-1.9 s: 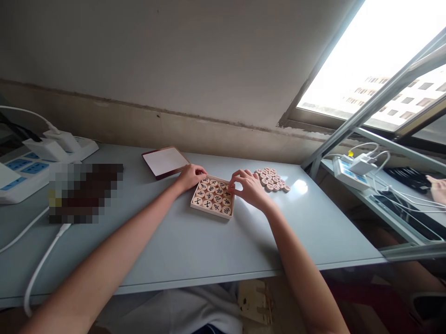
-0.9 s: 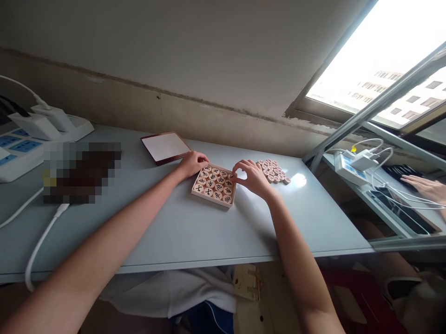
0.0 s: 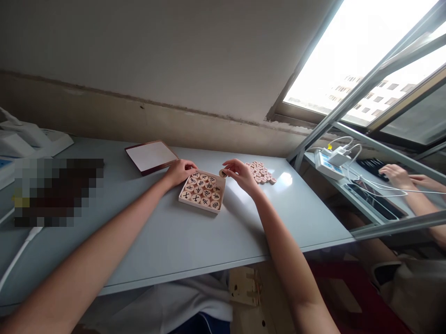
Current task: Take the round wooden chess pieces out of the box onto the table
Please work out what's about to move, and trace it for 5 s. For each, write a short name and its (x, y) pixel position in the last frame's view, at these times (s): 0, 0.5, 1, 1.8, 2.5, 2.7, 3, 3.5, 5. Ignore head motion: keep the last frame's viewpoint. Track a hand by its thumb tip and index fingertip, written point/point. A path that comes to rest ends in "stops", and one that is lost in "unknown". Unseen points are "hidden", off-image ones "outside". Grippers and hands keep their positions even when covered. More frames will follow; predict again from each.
round wooden chess piece: (223, 173) (235, 172) (243, 168) stops
round wooden chess piece: (219, 191) (219, 191) (219, 191) (216, 191) (245, 176) stops
round wooden chess piece: (217, 198) (217, 198) (217, 198) (217, 198) (217, 198) (217, 198) (217, 198) (217, 198) (247, 180)
right hand: (223, 172)/(223, 169) (238, 170)/(237, 172) (244, 171)/(241, 168) (217, 194)/(216, 189) (244, 173)/(244, 174) (246, 173)/(245, 175) (248, 173)/(250, 173) (246, 172)/(247, 175) (248, 178)/(251, 175)

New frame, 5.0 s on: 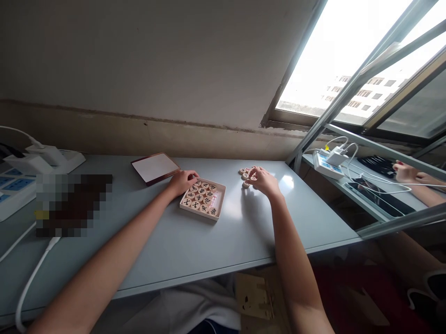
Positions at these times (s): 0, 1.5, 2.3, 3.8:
round wooden chess piece: (213, 212) (217, 203) (252, 186) hidden
right hand: (247, 182)/(250, 179) (218, 204)/(216, 198) (247, 182)/(250, 182) (232, 177)/(229, 173)

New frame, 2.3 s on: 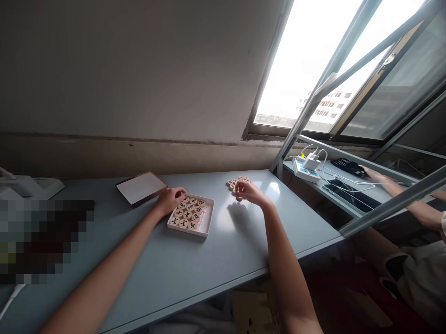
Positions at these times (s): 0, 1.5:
right hand: (233, 194)/(236, 193) (219, 190)/(216, 186)

